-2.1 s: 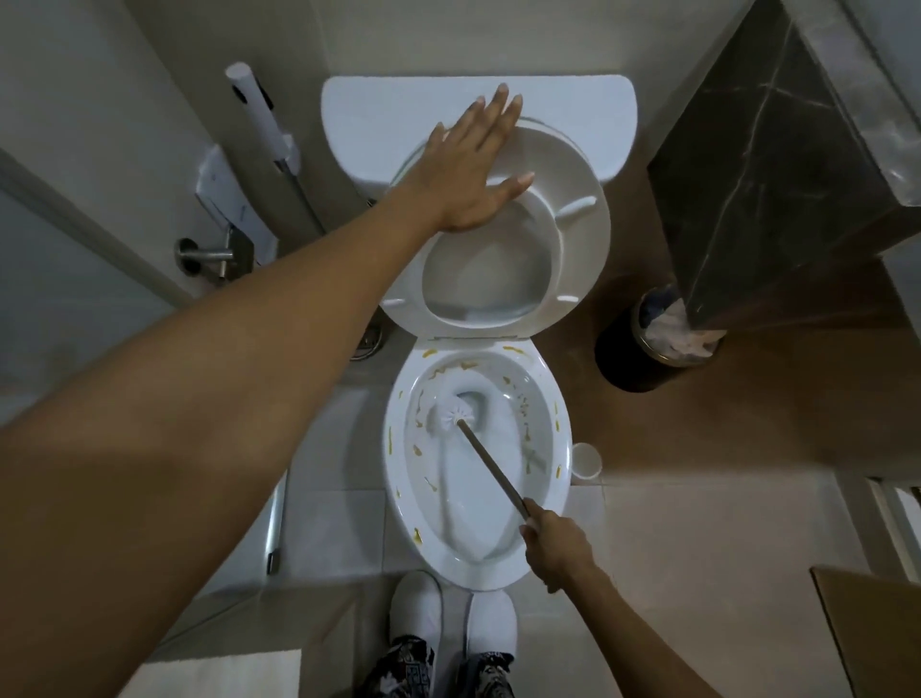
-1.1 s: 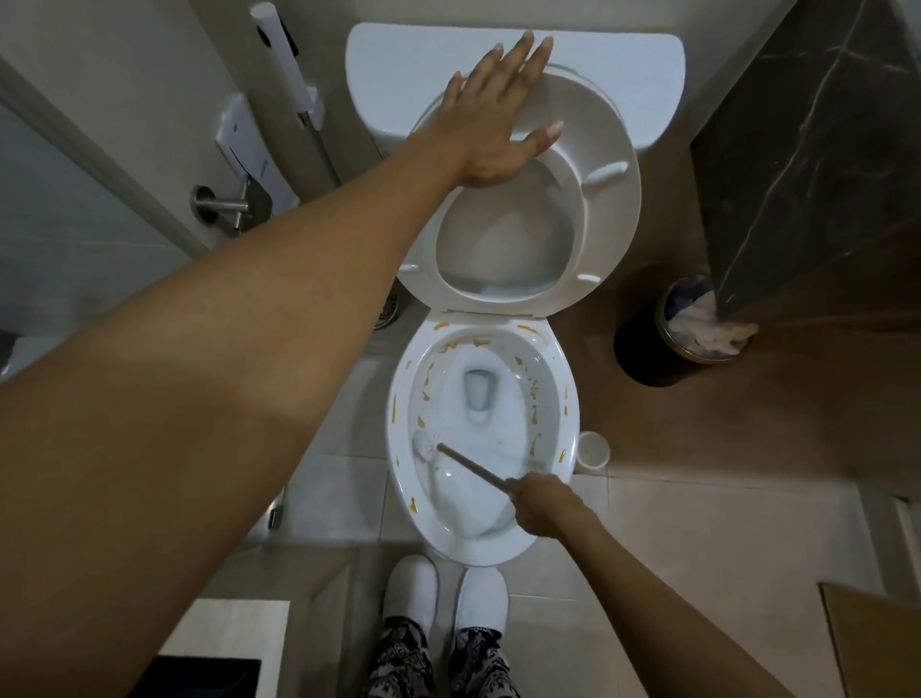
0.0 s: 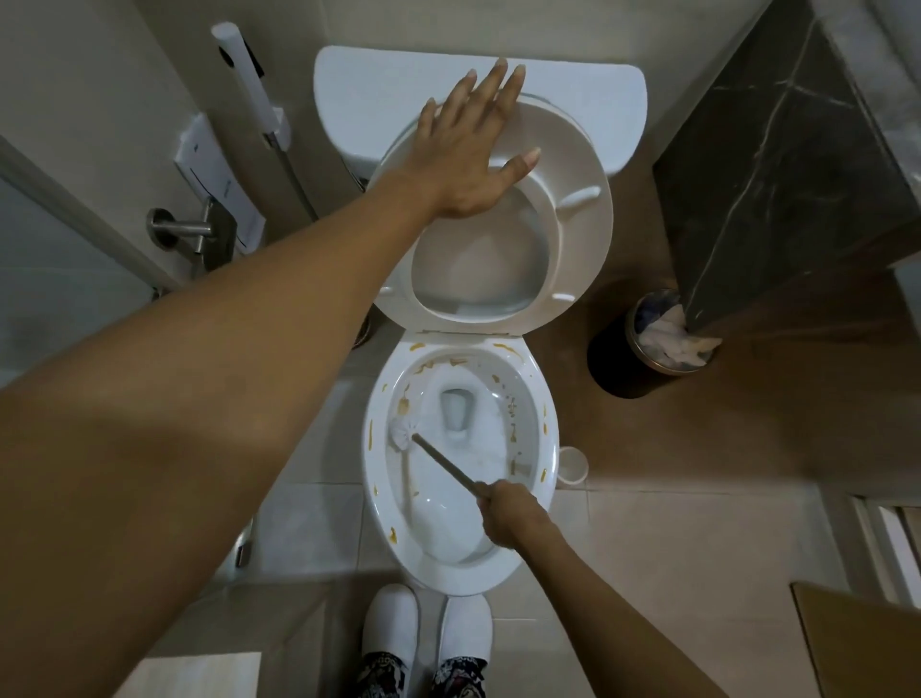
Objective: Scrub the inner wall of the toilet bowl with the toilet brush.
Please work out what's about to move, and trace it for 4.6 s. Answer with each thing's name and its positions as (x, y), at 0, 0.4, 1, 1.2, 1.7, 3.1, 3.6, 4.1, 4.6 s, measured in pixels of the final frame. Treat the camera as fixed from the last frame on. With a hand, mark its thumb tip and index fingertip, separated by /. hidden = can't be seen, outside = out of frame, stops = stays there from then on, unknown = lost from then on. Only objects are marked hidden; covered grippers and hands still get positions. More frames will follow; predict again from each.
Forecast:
toilet brush with white head and metal handle: (445, 463) (449, 476) (451, 455) (455, 426) (465, 438) (475, 506) (481, 496) (487, 470) (454, 430)
right hand: (483, 495)/(480, 490) (491, 503)/(486, 497) (498, 463)/(493, 460) (498, 454)/(494, 447) (505, 466)/(502, 460) (525, 493)/(528, 496) (528, 492)/(532, 495) (527, 472)/(530, 471) (488, 462)/(489, 459)

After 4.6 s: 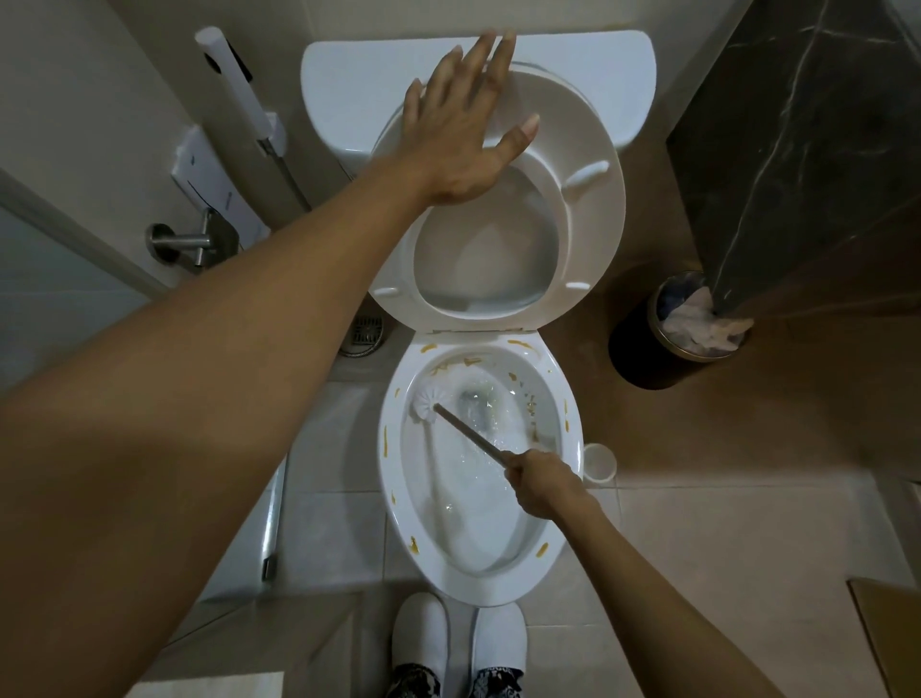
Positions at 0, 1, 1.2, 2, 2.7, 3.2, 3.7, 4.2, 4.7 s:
toilet brush with white head and metal handle: (469, 433) (489, 414) (483, 423) (489, 417) (504, 419) (484, 419) (476, 426) (473, 446) (473, 433)
right hand: (507, 466)/(508, 462) (529, 455)/(527, 448) (518, 466)/(517, 458) (519, 459)/(519, 456) (528, 461)/(525, 455) (516, 459)/(512, 455) (515, 468)/(507, 458) (513, 472)/(508, 465) (516, 456)/(513, 450)

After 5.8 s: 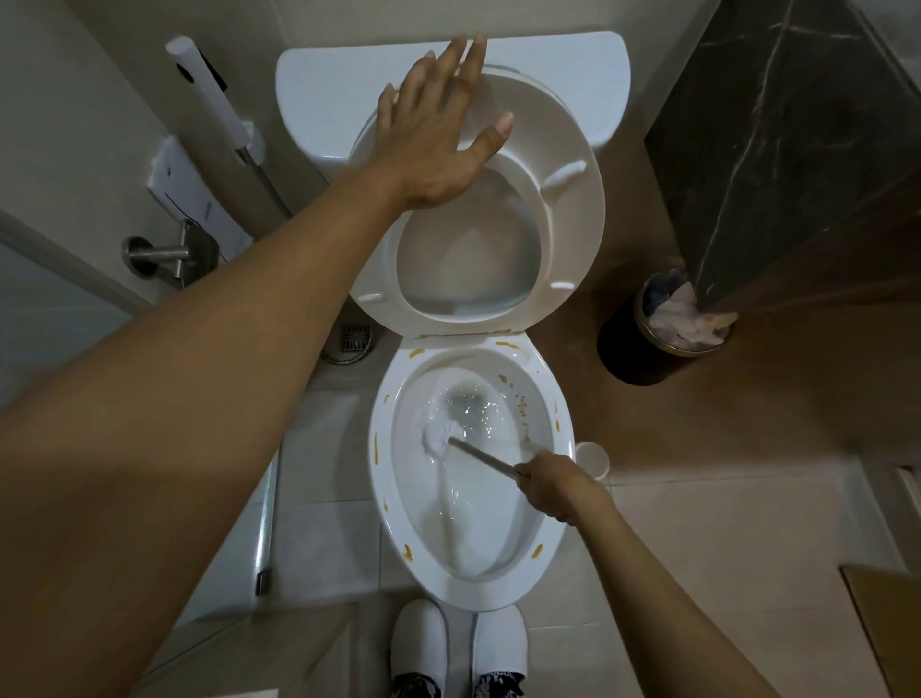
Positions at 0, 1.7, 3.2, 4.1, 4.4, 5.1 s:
toilet brush with white head and metal handle: (484, 456) (543, 496) (549, 437) (516, 397) (519, 403) (477, 424)
right hand: (523, 474)/(520, 474) (587, 491)/(586, 496) (592, 441)/(587, 427) (559, 413)/(550, 405) (556, 428)/(559, 426) (514, 463)/(506, 452)

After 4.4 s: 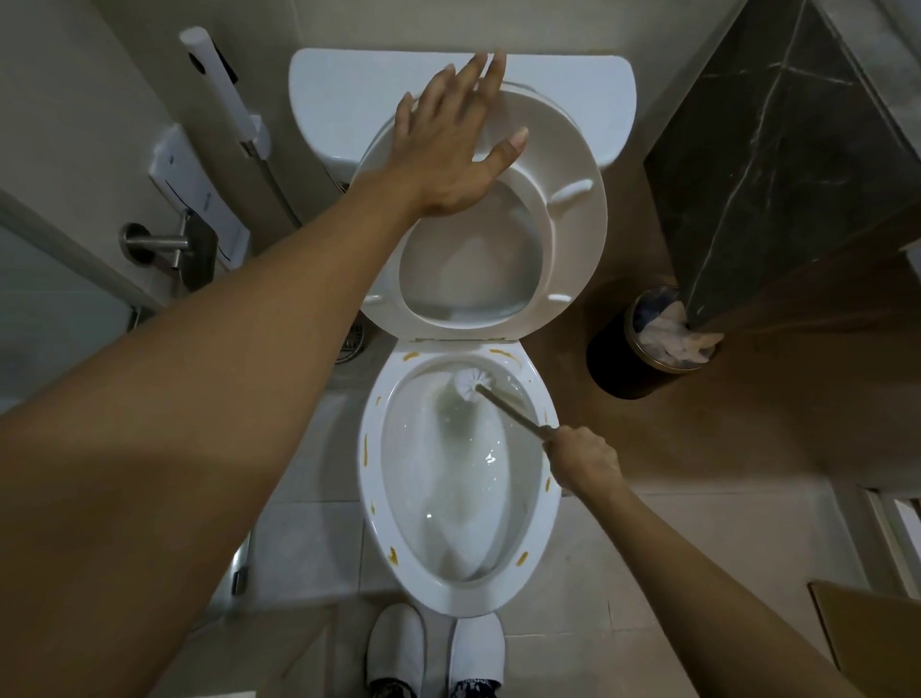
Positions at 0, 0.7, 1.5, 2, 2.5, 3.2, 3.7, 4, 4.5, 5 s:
toilet brush with white head and metal handle: (512, 412) (470, 430) (468, 436) (509, 467) (539, 475) (524, 513) (541, 532) (550, 512) (539, 466) (490, 513)
right hand: (548, 438)/(551, 436) (505, 471)/(497, 460) (498, 478)/(492, 463) (530, 510)/(526, 496) (565, 522)/(553, 508) (565, 552)/(551, 540) (599, 533)/(598, 531) (598, 510)/(599, 503) (588, 496)/(581, 489) (523, 563)/(519, 570)

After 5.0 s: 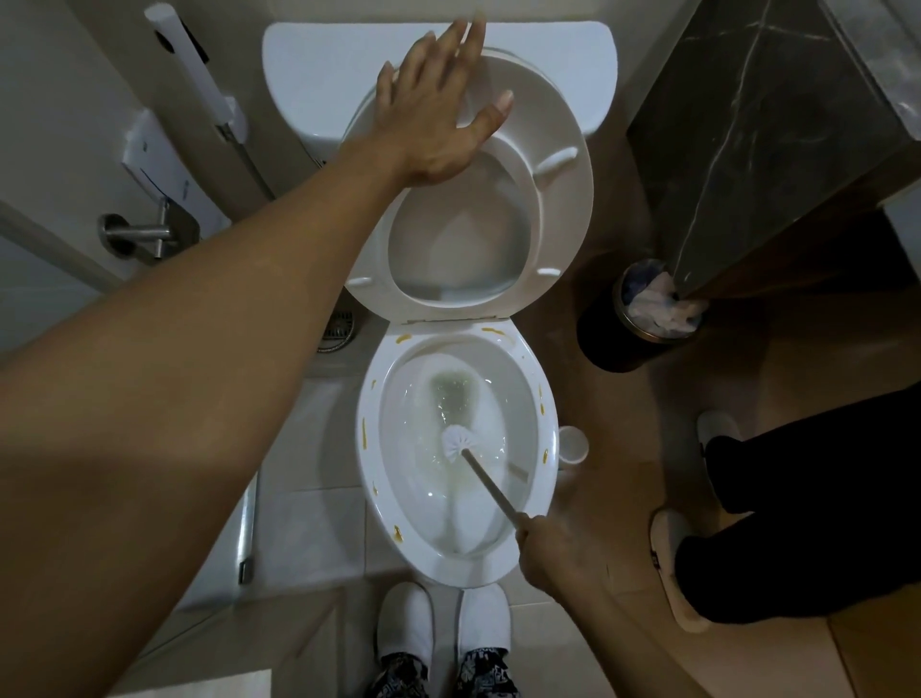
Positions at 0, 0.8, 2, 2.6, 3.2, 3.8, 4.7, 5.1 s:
toilet brush with white head and metal handle: (491, 485) (478, 454) (484, 456) (493, 483) (466, 434) (461, 469) (487, 470) (460, 465)
right hand: (525, 529)/(522, 537) (502, 493)/(506, 484) (514, 482)/(514, 487) (528, 510)/(522, 515) (496, 460)/(498, 467) (501, 500)/(495, 495) (521, 501)/(510, 503) (502, 493)/(490, 483)

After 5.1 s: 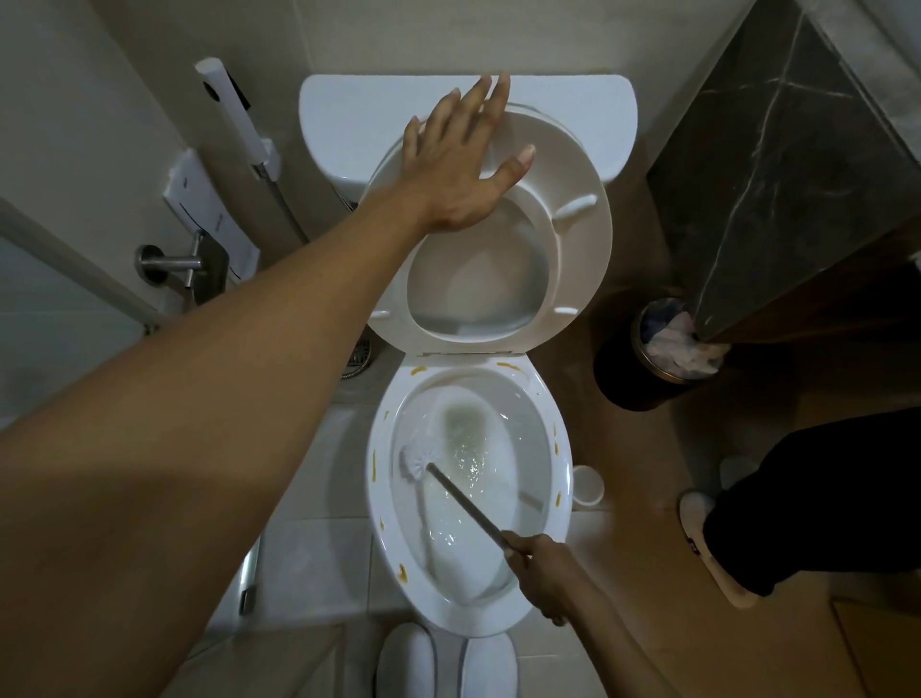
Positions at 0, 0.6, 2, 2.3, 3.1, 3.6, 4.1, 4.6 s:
toilet brush with white head and metal handle: (469, 507) (463, 476) (459, 471) (465, 460) (487, 536) (492, 529) (533, 560) (563, 532)
right hand: (512, 539)/(500, 527) (499, 508)/(493, 506) (501, 508)/(493, 498) (502, 494)/(494, 480) (558, 552)/(536, 530) (549, 533)/(539, 524) (593, 544)/(613, 552) (617, 514)/(637, 523)

